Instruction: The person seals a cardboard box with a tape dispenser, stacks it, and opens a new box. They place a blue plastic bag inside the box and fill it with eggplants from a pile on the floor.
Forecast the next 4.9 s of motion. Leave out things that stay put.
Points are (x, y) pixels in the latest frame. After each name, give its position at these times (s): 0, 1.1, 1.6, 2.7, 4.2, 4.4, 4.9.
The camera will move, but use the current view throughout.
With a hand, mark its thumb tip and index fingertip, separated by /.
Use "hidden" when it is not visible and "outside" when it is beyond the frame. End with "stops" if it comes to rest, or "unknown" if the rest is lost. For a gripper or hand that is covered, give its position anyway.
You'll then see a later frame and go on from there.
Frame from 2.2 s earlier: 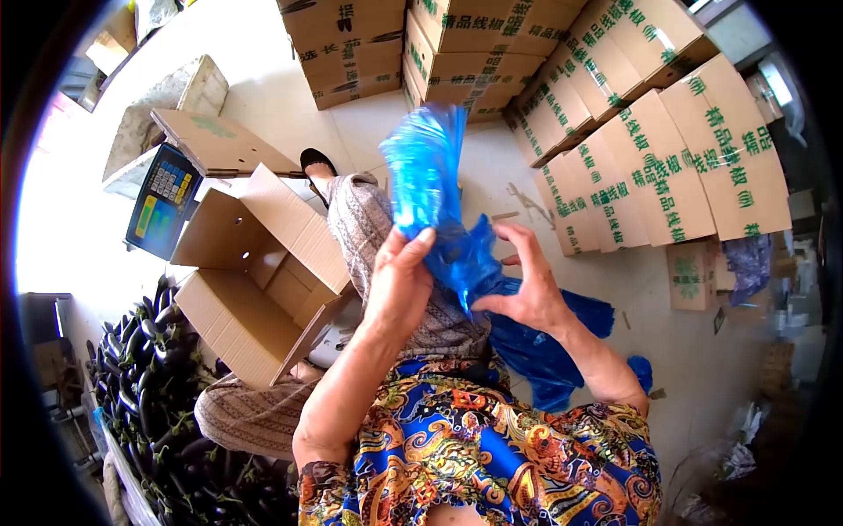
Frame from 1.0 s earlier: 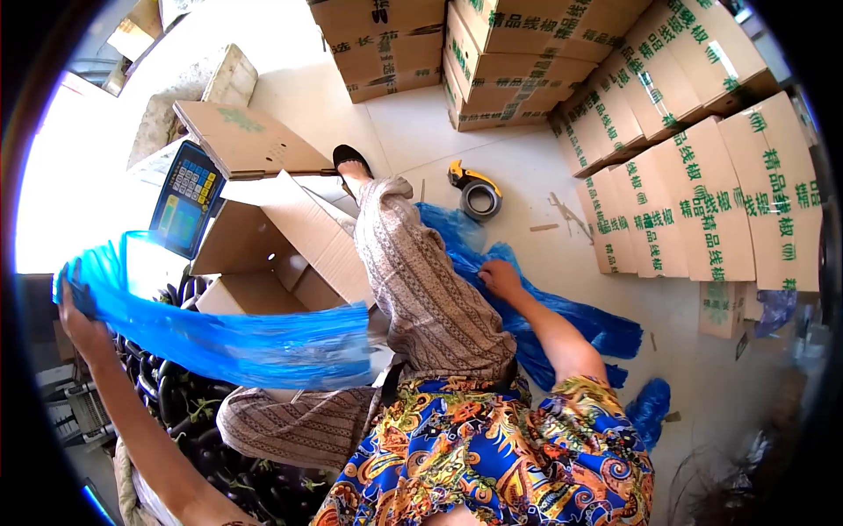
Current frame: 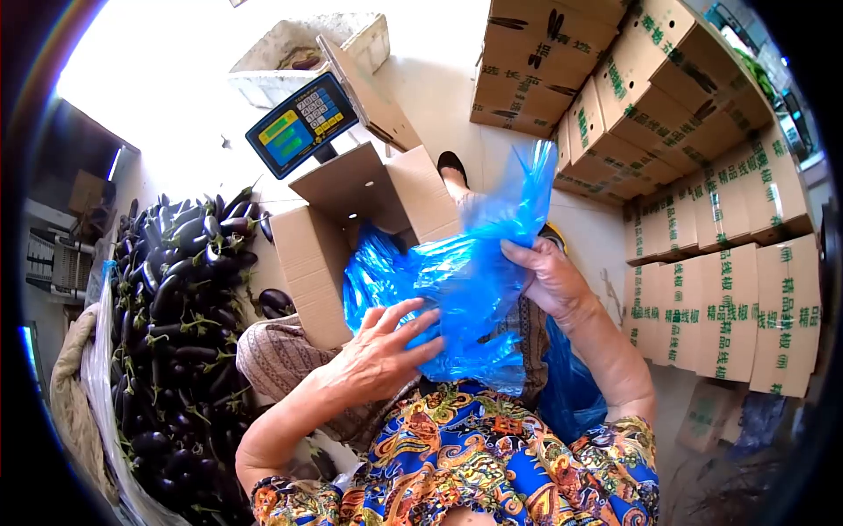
blue plastic bag: (454, 289) (426, 284) (416, 278) (349, 287) (368, 232) (372, 232) (353, 213)
left hand: (420, 371)/(441, 341) (429, 291)/(423, 268) (333, 273)/(330, 258) (230, 240)/(239, 239) (277, 201)/(276, 203) (277, 224)/(277, 221) (339, 296)/(339, 244)
right hand: (512, 238)/(485, 228) (451, 233)/(441, 211) (493, 181)/(474, 175) (354, 207)/(337, 202) (406, 134)/(411, 134) (446, 143)/(450, 143) (421, 231)/(415, 226)

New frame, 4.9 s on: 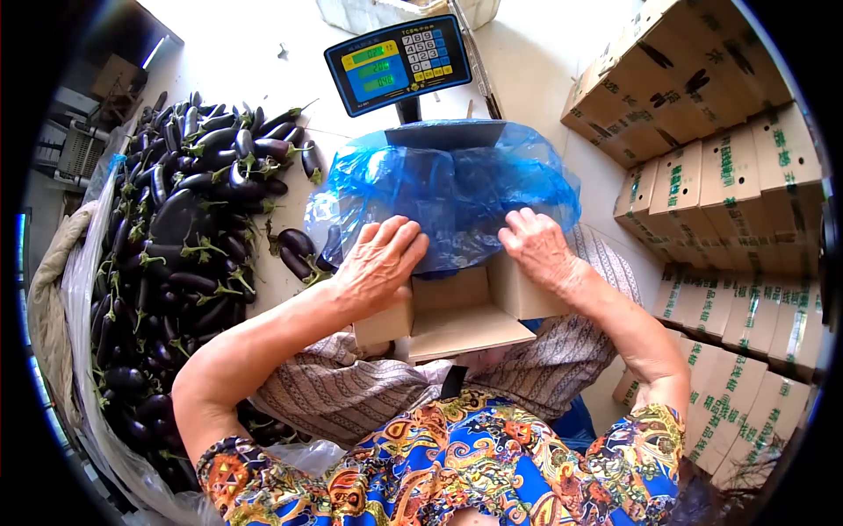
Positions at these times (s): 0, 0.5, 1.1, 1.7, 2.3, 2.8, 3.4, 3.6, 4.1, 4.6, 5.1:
blue plastic bag: (448, 197) (450, 211) (451, 247) (443, 248) (429, 242) (441, 239) (438, 247) (437, 252) (427, 243) (444, 246) (453, 227)
open cardboard box: (450, 256) (450, 256) (450, 256) (445, 250) (436, 247) (444, 244) (439, 249) (440, 250) (429, 242) (447, 247) (454, 226)
left hand: (401, 288)/(423, 232) (428, 270)/(428, 250) (411, 390)/(423, 375) (346, 277)/(343, 256) (330, 231)/(321, 220) (474, 154)/(471, 160) (409, 291)/(404, 282) (407, 291)/(402, 280) (400, 276)/(405, 267) (421, 225)/(426, 223) (322, 239)/(328, 213)
right hand: (515, 244)/(512, 238) (556, 264)/(557, 259) (555, 334)/(554, 333) (515, 313)/(522, 260) (488, 303)/(480, 288) (475, 324)/(473, 328) (460, 221)/(458, 215) (435, 218)/(434, 211) (426, 212)/(424, 205) (460, 313)/(455, 311) (417, 263)/(406, 255)

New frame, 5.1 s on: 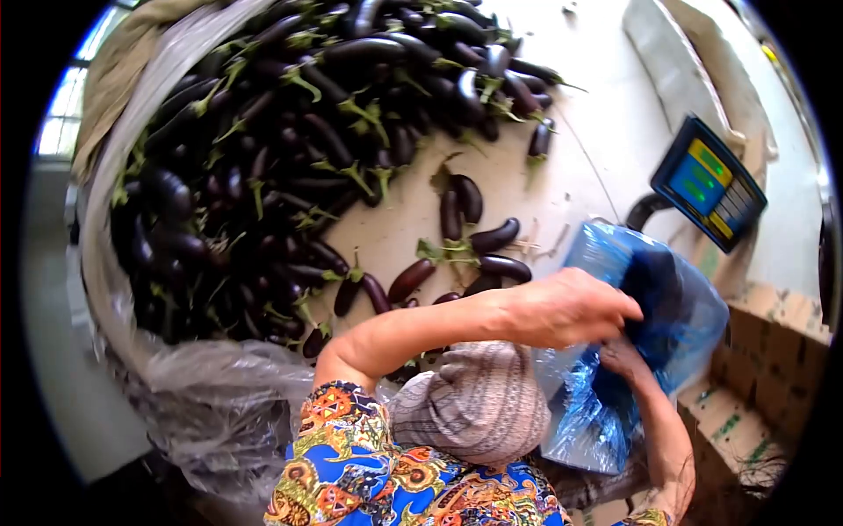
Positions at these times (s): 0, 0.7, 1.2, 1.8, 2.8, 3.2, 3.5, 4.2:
blue plastic bag: (626, 348) (622, 331) (608, 351) stops
open cardboard box: (630, 352) (627, 333) (619, 357) stops
purple eggplant: hidden (291, 287) (454, 244) (616, 349) hidden hidden hidden hidden
purple eggplant: (169, 193) (169, 193) (169, 193) (169, 193) (524, 348) (649, 367) hidden hidden
purple eggplant: (178, 246) (178, 246) (178, 246) (178, 246) (178, 246) (178, 246) (178, 246) (251, 227)
left hand: (598, 327)/(622, 308) (299, 269)/(300, 279) (408, 310)/(464, 260) (300, 253)/(288, 222) (531, 423)/(576, 314) (489, 287)/(505, 268) (307, 265)/(307, 248) (258, 236)/(242, 186)
right hand: (578, 347)/(572, 328) (565, 348)/(558, 335) (612, 357)/(611, 285) (616, 315)/(615, 305) (610, 424)/(622, 357) (637, 354)/(645, 340) (593, 305)/(606, 292) (617, 352)/(620, 332)

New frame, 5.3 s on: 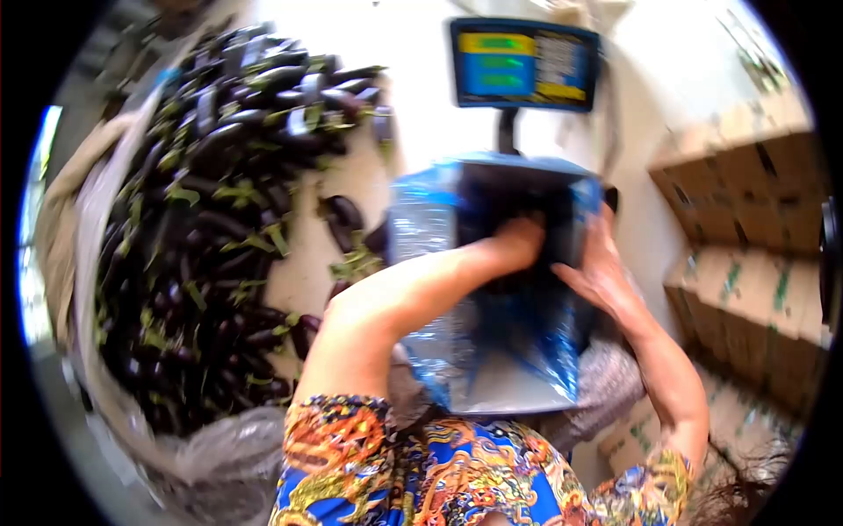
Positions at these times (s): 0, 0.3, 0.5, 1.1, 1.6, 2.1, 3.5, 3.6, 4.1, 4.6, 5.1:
purple eggplant: hidden hidden hidden (101, 353) (95, 359) (414, 370) hidden hidden hidden hidden hidden
purple eggplant: (126, 368) (126, 368) (126, 368) (126, 368) (126, 368) (130, 363) (497, 326) (511, 322) (513, 288) (510, 293) (508, 296)
purple eggplant: hidden hidden hidden hidden hidden hidden hidden hidden (143, 378) (163, 364) (250, 328)
left hand: (533, 249)/(539, 221) (490, 291)/(501, 260) (211, 259)/(198, 234) (112, 352)/(100, 348) (104, 350)/(85, 354) (125, 327)/(117, 327) (400, 340)/(415, 275) (344, 301)/(361, 262) (191, 356)/(180, 347) (150, 364)/(156, 370) (236, 346)/(229, 343)
right hand: (560, 268)/(591, 212) (574, 271)/(584, 212) (581, 279)/(592, 226) (568, 298)/(560, 281) (371, 362)/(358, 323) (394, 390)/(407, 326) (483, 307)/(490, 259) (492, 316)/(510, 274) (492, 298)/(521, 263) (490, 309)/(529, 269) (496, 310)/(521, 270)

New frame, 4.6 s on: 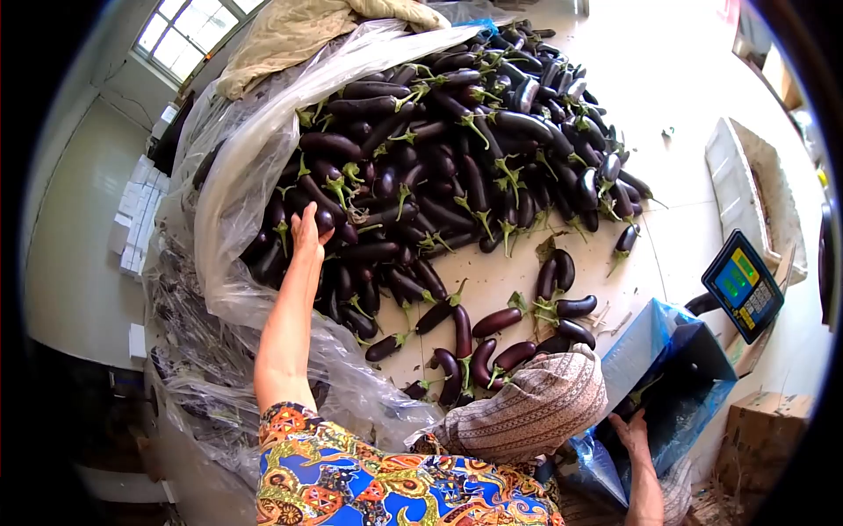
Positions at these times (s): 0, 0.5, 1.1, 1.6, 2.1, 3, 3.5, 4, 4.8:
purple eggplant: (311, 212) (412, 269) (437, 273) stops
purple eggplant: (329, 146) (329, 146) (339, 149) (603, 320) (673, 443) (631, 422) (626, 421) (631, 425) (666, 370)
left hand: (313, 201)/(301, 209) (417, 276)/(405, 266) (328, 146)/(333, 133) (581, 300)/(631, 296) (664, 364)/(680, 357) (538, 338)/(543, 331) (526, 349)/(527, 341) (504, 353)/(508, 345) (446, 291)/(445, 277)
right hand: (609, 416)/(642, 409) (613, 420)/(641, 406) (617, 427)/(641, 408) (673, 394)/(660, 390) (690, 413)/(678, 410) (634, 397)/(635, 397) (642, 393)/(638, 406) (639, 397)/(634, 421) (710, 357)/(706, 356)

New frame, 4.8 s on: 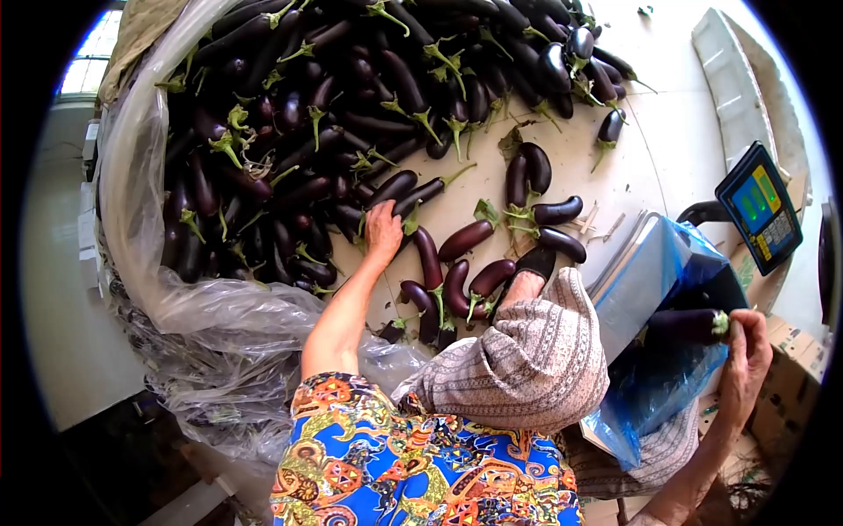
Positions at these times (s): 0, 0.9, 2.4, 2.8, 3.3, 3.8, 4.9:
purple eggplant: hidden hidden (456, 221) (460, 217) (725, 290) (659, 308) (668, 306)
left hand: (396, 217)/(391, 201) (250, 171)/(255, 178) (399, 248)/(395, 238) (455, 236)/(440, 228) (680, 302)/(673, 275) (449, 190)/(452, 184) (562, 241)/(565, 223)
right hand: (737, 322)/(733, 319) (618, 257)/(608, 250) (637, 359)/(661, 329) (643, 356)/(668, 323) (739, 321)/(728, 277) (659, 287)/(674, 287) (672, 298)/(676, 288)

